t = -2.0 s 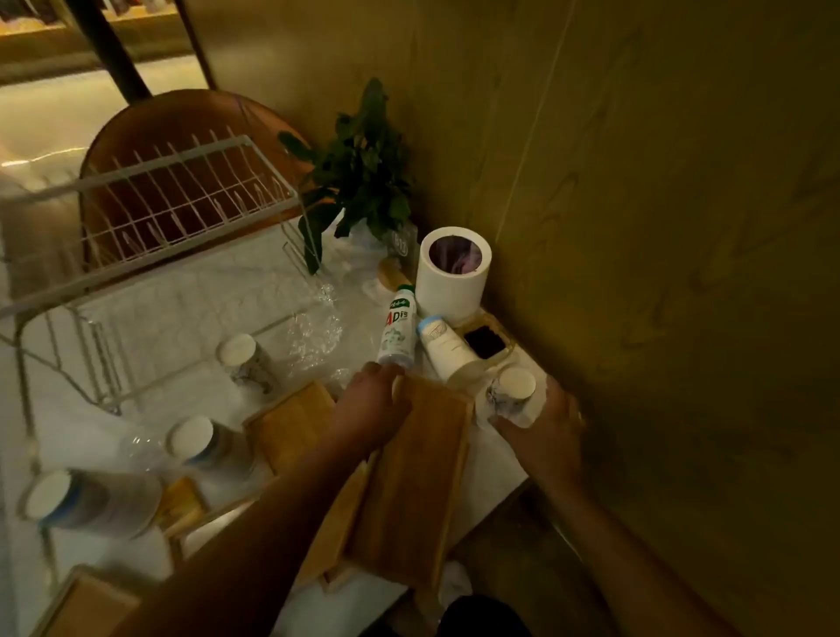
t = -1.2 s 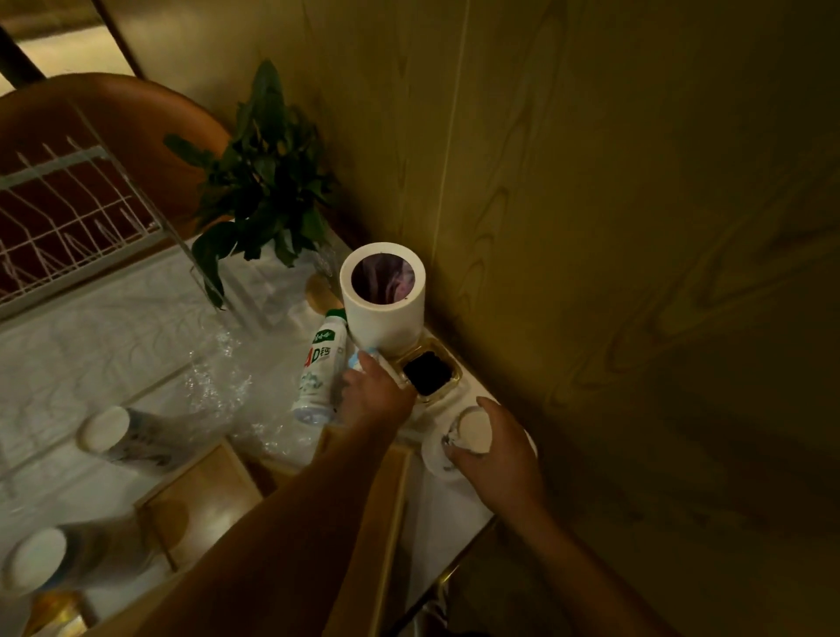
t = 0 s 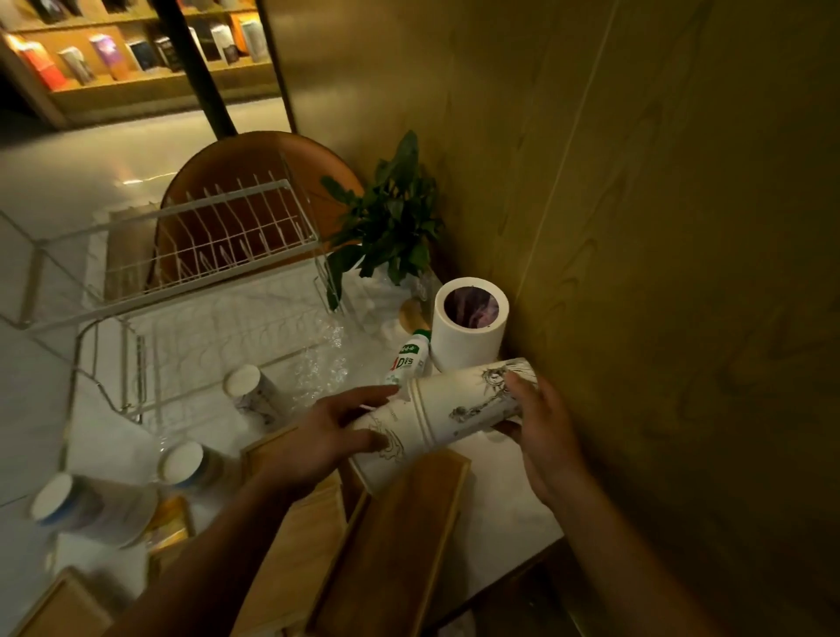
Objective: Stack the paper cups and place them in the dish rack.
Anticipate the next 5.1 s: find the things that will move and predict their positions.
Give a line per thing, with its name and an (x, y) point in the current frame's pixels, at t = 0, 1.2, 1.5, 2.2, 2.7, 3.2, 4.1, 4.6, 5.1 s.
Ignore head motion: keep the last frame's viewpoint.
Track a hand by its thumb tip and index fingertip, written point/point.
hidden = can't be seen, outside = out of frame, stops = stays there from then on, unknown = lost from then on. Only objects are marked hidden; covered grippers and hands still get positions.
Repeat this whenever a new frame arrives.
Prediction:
white printed paper cup: (472, 398) (266, 463) (81, 508) outside outside outside outside outside outside
white printed paper cup: (390, 437) (202, 501) outside outside outside outside outside outside outside
white printed paper cup: (253, 395) (253, 395) (253, 395) (216, 373) (172, 466) (182, 471) (9, 499) (67, 513) (92, 461)
white printed paper cup: (199, 470) (199, 470) (199, 470) (199, 470) (199, 470) (182, 502) (29, 535) (78, 545) (45, 512)
white printed paper cup: (92, 508) (92, 508) (92, 508) (92, 508) (92, 508) (92, 508) (92, 508) (106, 547) (60, 517)
left hand: (385, 437)/(395, 389) (242, 499)/(213, 458) (29, 561)/(31, 517) outside outside outside outside outside outside
right hand: (508, 377)/(505, 362) (297, 419)/(302, 410) (235, 425)/(259, 391) (202, 373)/(222, 320) (148, 486)/(156, 424) (165, 495)/(171, 434) outside (50, 544)/(43, 479) (66, 468)/(99, 414)

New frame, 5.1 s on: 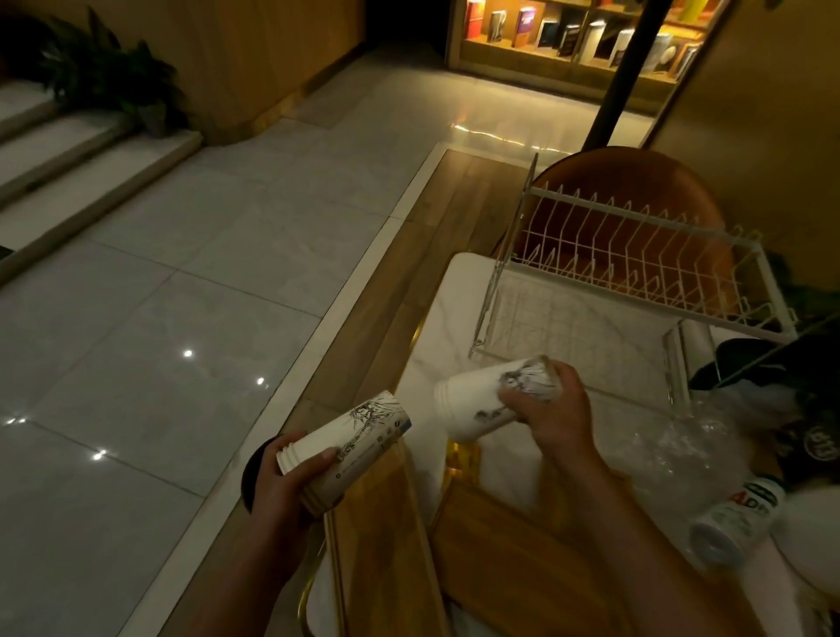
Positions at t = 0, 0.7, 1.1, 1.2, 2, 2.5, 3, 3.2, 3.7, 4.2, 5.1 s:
white printed paper cup: (503, 395) (527, 447) (528, 455) (533, 464) (525, 455) (574, 360) (644, 208) (643, 180) (570, 221) (563, 224) (570, 226)
left hand: (335, 459)/(314, 433) (486, 466)/(454, 394) (490, 491)/(460, 403) (498, 497)/(470, 404) (526, 458)/(501, 389) (459, 401)/(443, 373) (472, 389)/(454, 361) stops
right hand: (499, 392)/(531, 365) (540, 444)/(533, 425) (599, 433)/(562, 420) (590, 431)/(571, 420) (506, 488)/(518, 409) (552, 393)/(577, 328) (611, 248)/(652, 173) (619, 218)/(651, 148) (564, 250)/(567, 199) (556, 250)/(563, 198) (563, 231)/(582, 182)

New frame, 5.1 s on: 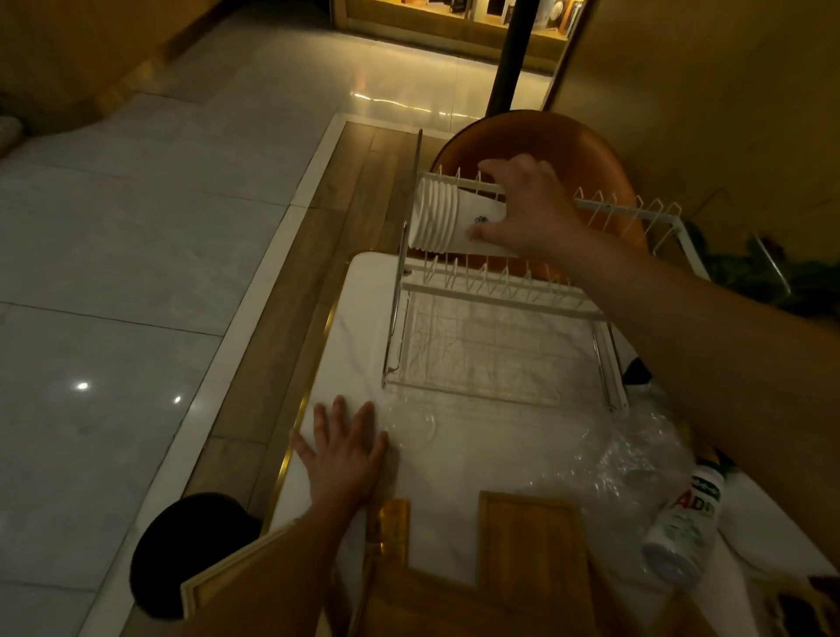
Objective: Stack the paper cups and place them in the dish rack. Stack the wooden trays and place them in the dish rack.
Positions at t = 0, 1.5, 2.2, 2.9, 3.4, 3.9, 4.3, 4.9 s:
white printed paper cup: (475, 222) (498, 235) stops
rectangular wooden tray: (249, 584) (297, 633) (468, 591) (470, 584) (444, 509) hidden hidden hidden
rectangular wooden tray: (459, 607) (517, 588) (510, 506) (510, 506) (510, 506) (566, 533) stops
left hand: (384, 433)/(365, 400) outside (467, 590)/(455, 560) (488, 588)/(472, 556) (526, 602)/(498, 563) outside/(559, 584) outside/(545, 623) outside/(571, 628)
right hand: (467, 230)/(482, 163) (578, 563)/(574, 548) outside outside (622, 614)/(624, 581) outside/(690, 624) outside outside

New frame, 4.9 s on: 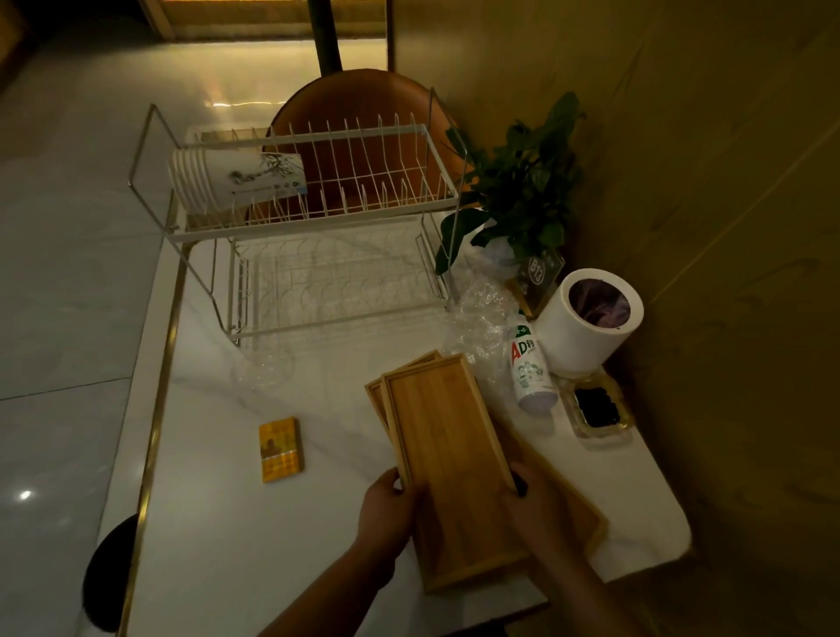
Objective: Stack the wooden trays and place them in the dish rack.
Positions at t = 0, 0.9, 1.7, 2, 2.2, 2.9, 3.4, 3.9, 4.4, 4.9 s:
rectangular wooden tray: hidden hidden hidden hidden hidden outside (307, 620) hidden hidden hidden
rectangular wooden tray: (381, 393) (455, 465) hidden hidden hidden hidden hidden hidden hidden hidden
rectangular wooden tray: (454, 470) (444, 444) (426, 440) (337, 498) (312, 557) (301, 551) (305, 499) (304, 502) (298, 504) (295, 499)
left hand: (422, 471)/(411, 463) (420, 463)/(418, 463) (385, 448)/(383, 433) (285, 494)/(287, 478) (254, 559)/(258, 533) (246, 552)/(253, 535) (248, 507)/(255, 497) (247, 513)/(257, 507) (245, 511)/(240, 491) (250, 528)/(245, 503)
right hand: (499, 485)/(505, 463) (484, 445)/(490, 425) (459, 445)/(473, 409) (354, 504)/(379, 465) (331, 581)/(356, 528) (316, 556)/(328, 533) (319, 508)/(335, 485) (338, 499)/(344, 473) (338, 502)/(341, 472) (334, 510)/(348, 486)

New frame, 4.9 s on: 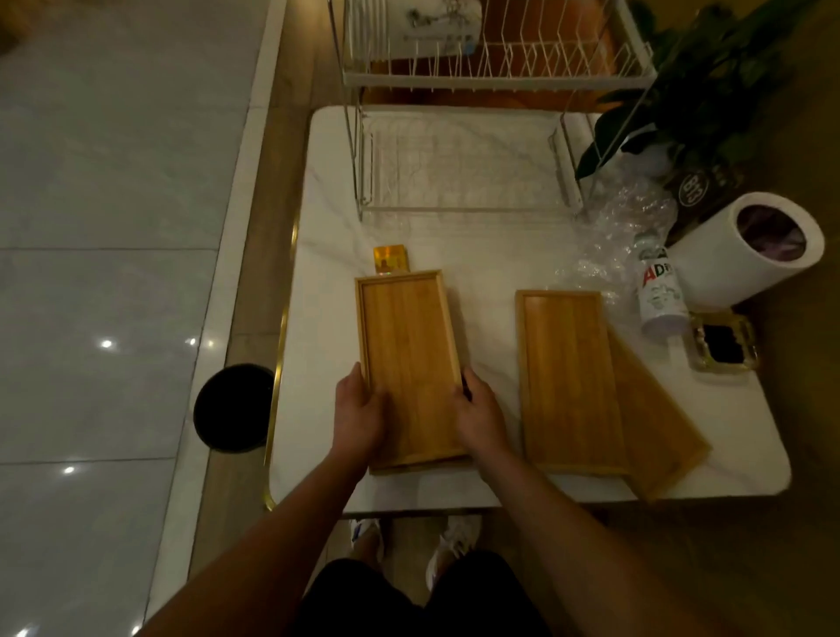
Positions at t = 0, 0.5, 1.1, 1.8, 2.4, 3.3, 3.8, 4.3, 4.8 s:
rectangular wooden tray: (412, 368) (411, 369) (409, 372) (388, 370) (388, 370) (388, 370) hidden hidden hidden
rectangular wooden tray: (570, 381) (570, 381) (570, 381) (570, 383) (564, 391) (496, 385) (415, 369) (408, 370) (406, 374)
rectangular wooden tray: (652, 418) (652, 418) (652, 418) (632, 416) (611, 403) stops
left hand: (384, 379)/(377, 359) (375, 392)/(368, 361) (375, 392)/(364, 362) (538, 382)/(507, 369) (517, 398)/(520, 403) (443, 352)/(459, 342) (366, 345)/(375, 331) (358, 342)/(363, 344) (366, 347)/(346, 330)
right hand: (454, 383)/(461, 366) (459, 397)/(456, 374) (454, 395)/(458, 371) (670, 408)/(666, 388) (604, 391)/(602, 378) (521, 363)/(512, 362) (462, 360)/(463, 373) (456, 360)/(453, 367) (467, 364)/(471, 350)

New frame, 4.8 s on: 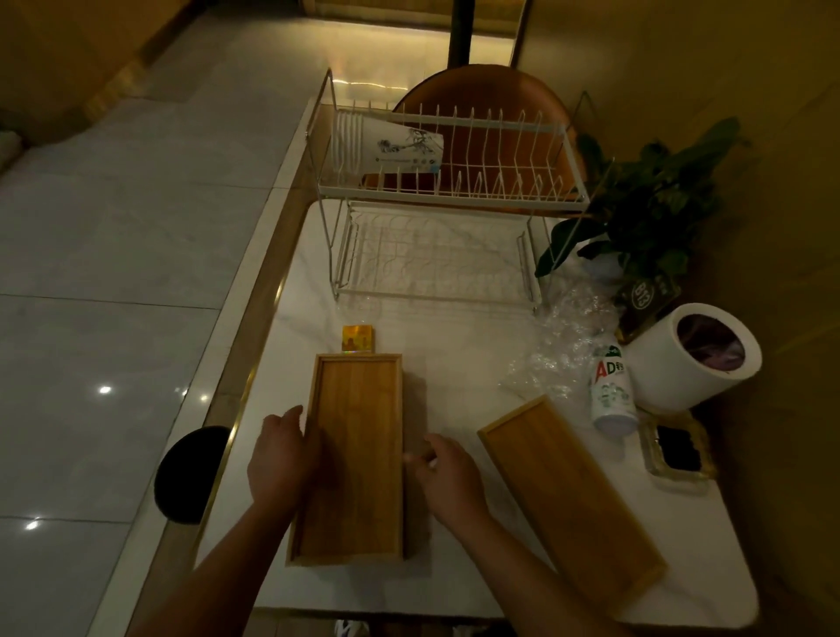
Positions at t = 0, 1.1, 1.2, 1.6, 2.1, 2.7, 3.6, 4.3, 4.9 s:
rectangular wooden tray: (570, 502) (533, 503) (533, 508) (556, 474) (514, 469) (400, 464) (369, 454) (363, 449) (361, 447)
left hand: (314, 425)/(299, 405) (529, 510)/(533, 503) (519, 508)/(527, 507) (581, 458)/(555, 445) (492, 441)/(509, 432) (354, 450)/(339, 418) (307, 427)/(310, 411) (321, 452)/(322, 429) (314, 433)/(323, 419)
right hand: (409, 451)/(418, 435) (596, 501)/(592, 487) (592, 500)/(592, 489) (587, 486)/(589, 456) (597, 468)/(595, 443) (449, 466)/(449, 491) (395, 450)/(400, 465) (387, 458)/(399, 444) (396, 426)/(398, 423)

